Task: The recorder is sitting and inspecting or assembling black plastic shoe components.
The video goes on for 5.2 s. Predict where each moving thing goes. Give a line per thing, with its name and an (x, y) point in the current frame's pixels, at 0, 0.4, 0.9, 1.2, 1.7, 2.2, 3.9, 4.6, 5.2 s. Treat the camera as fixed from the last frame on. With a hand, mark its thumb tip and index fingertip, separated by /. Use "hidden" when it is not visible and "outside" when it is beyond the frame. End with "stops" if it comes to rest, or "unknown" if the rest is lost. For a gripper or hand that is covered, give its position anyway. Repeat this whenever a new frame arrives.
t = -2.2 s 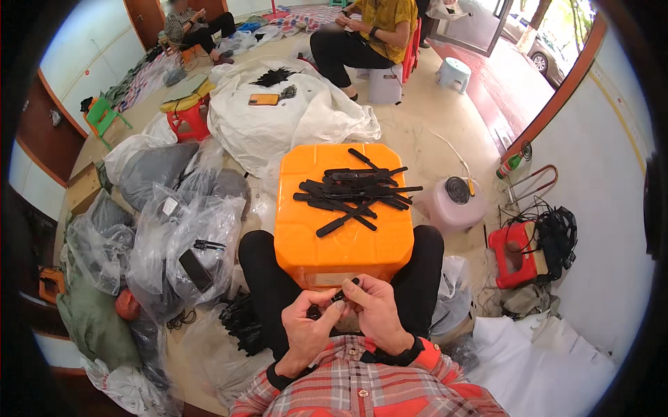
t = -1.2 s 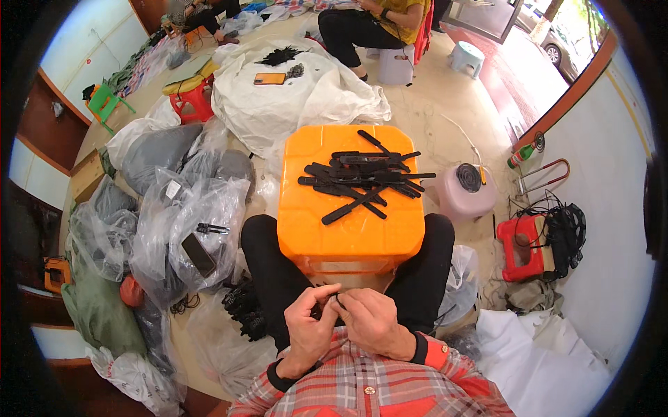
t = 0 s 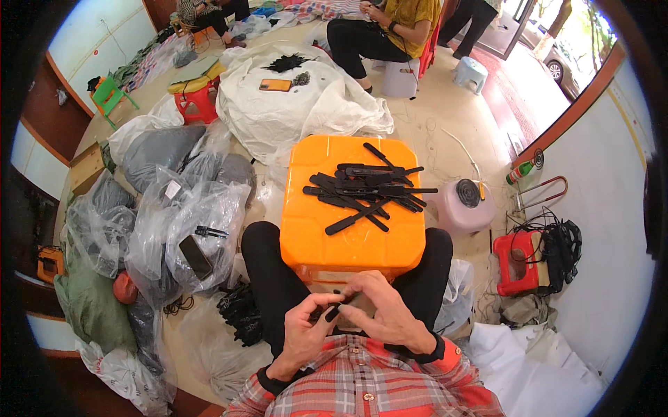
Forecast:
black plastic strap: (335, 308) (340, 296) (322, 301) (326, 301) (330, 304) (334, 301) hidden hidden hidden
black plastic strap: (350, 220) (350, 220) (350, 220) (350, 220) (350, 220) (350, 220) (350, 220) (362, 208) (361, 289)
small metal buckle: hidden hidden hidden hidden hidden hidden hidden (276, 278) (330, 287)
left hand: (336, 311)/(339, 297) (337, 314)/(331, 290) (338, 307)/(337, 297) (341, 310)/(340, 297) (346, 312)/(343, 298) (346, 312)/(346, 295) (235, 324)/(236, 326) (282, 279)/(286, 270) (323, 284)/(334, 277)
right hand: (347, 308)/(353, 286) (356, 299)/(355, 304) (346, 298)/(338, 298) (348, 296)/(343, 298) (351, 303)/(354, 296) (347, 298)/(348, 301) (337, 315)/(340, 312) (365, 221)/(363, 208) (372, 295)/(364, 282)

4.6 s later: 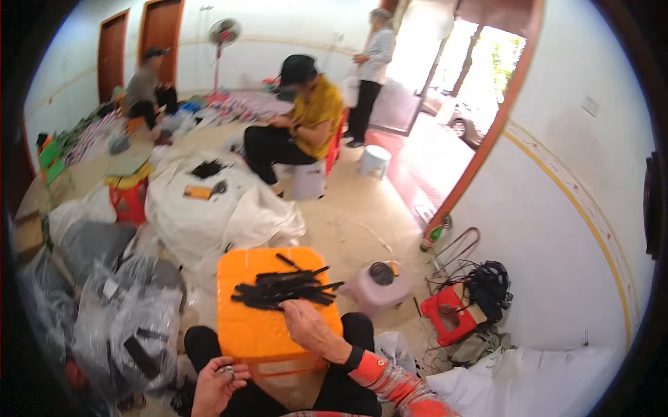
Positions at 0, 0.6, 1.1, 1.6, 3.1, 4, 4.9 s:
black plastic strap: (284, 306) (298, 370) (291, 384) (289, 385) (286, 391) (285, 410) (289, 390)
small metal buckle: (224, 369) (272, 371) (266, 380) hidden hidden hidden hidden
left hand: (230, 369)/(232, 362) (265, 370)/(273, 363) (275, 385)/(273, 372) (289, 393)/(290, 383) (290, 399)/(288, 388) (298, 413)/(294, 405) (288, 393)/(280, 386)
right hand: (288, 317)/(285, 306) (309, 373)/(299, 364) (300, 390)/(294, 384) (298, 388)/(293, 386) (300, 396)/(299, 400) (297, 406)/(304, 412) (284, 390)/(291, 387)

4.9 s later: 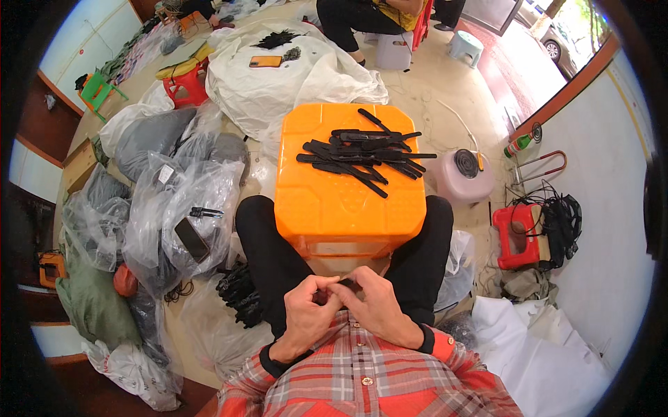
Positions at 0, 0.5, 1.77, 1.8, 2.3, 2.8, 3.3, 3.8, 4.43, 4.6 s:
black plastic strap: (345, 286) (348, 278) (330, 284) (331, 284) (333, 290) (332, 298) (333, 279) (333, 278) (331, 283) (330, 286)
left hand: (343, 289)/(336, 280) (337, 289)/(335, 282) (332, 285)/(331, 270) (331, 285)/(331, 269) (331, 288)/(330, 275) (326, 292)/(327, 279) (320, 289)/(328, 275) (317, 286)/(326, 275) (327, 287)/(333, 272) (329, 286)/(332, 272)
right hand: (340, 286)/(349, 282) (354, 270)/(347, 281) (341, 298)/(340, 284) (342, 299)/(340, 283) (343, 307)/(342, 289) (344, 316)/(342, 298) (342, 317)/(337, 290) (343, 299)/(343, 287) (342, 294)/(342, 278) (339, 294)/(339, 278)

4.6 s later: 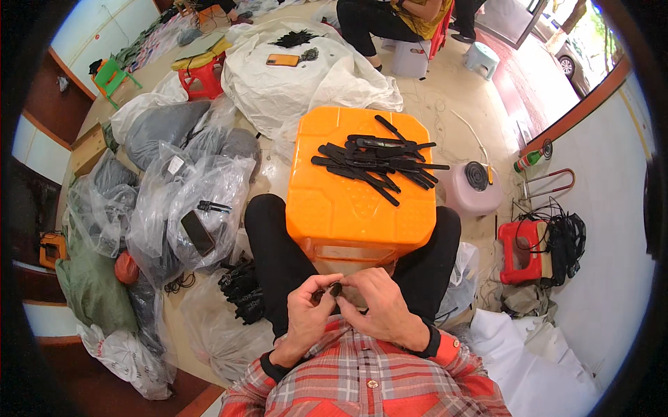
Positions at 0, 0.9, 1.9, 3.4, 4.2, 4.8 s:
black plastic strap: (336, 290) (347, 285) (344, 281) (323, 286) (346, 296) (347, 293)
left hand: (336, 290)/(339, 276) (338, 289)/(343, 280) (335, 287)/(339, 281) (327, 281)/(332, 272) (344, 296)/(346, 291) (342, 291)/(344, 278)
right hand: (345, 298)/(347, 283) (353, 277)/(354, 286) (347, 277)/(349, 288) (334, 302)/(335, 282) (347, 301)/(357, 293) (354, 294)/(359, 297)

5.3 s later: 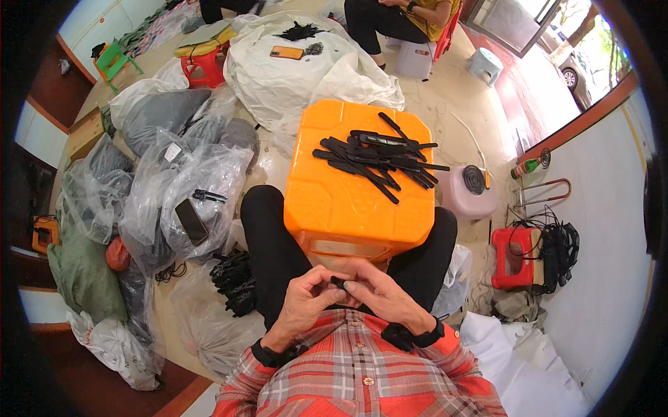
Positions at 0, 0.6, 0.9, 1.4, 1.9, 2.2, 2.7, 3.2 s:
black plastic strap: (339, 283) (344, 285) (343, 289) (335, 281) (337, 281) (317, 270) (208, 296) hidden
left hand: (340, 294)/(342, 281) (347, 293)/(345, 280) (350, 297)/(348, 283) (338, 279)/(333, 262) (334, 283)/(337, 275) (319, 279)/(318, 278) (210, 293)/(210, 303) (254, 303)/(251, 303)
right hand: (347, 279)/(339, 279) (356, 279)/(361, 265) (353, 286)/(356, 272) (348, 278)/(349, 286) (346, 281)/(350, 280) (330, 279)/(335, 284) (297, 284)/(296, 280) (340, 286)/(340, 285)

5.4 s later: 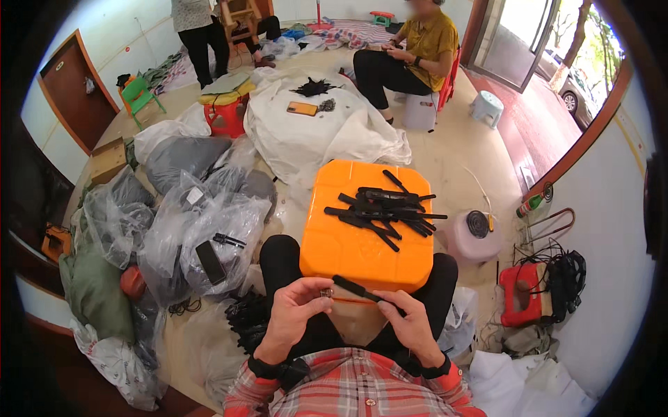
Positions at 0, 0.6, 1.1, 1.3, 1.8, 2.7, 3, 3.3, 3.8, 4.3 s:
black plastic strap: (363, 293) (357, 305) (355, 305) (350, 311) (345, 320) (339, 325) hidden hidden hidden hidden
left hand: (327, 300)/(327, 285) (334, 308)/(336, 293) (335, 309)/(338, 297) (336, 311)/(341, 300) (346, 321)/(352, 312) (346, 327)/(349, 320) (345, 332)/(347, 326) (343, 338)/(343, 331) (344, 325)/(346, 316) (344, 329)/(347, 322)
right hand: (382, 304)/(378, 293) (375, 311)/(371, 317) (373, 311)/(368, 316) (368, 312)/(362, 316) (362, 320)/(358, 321) (359, 325)/(362, 343) (355, 327)/(361, 347) (347, 332)/(353, 348) (352, 318)/(349, 335) (351, 323)/(349, 337)

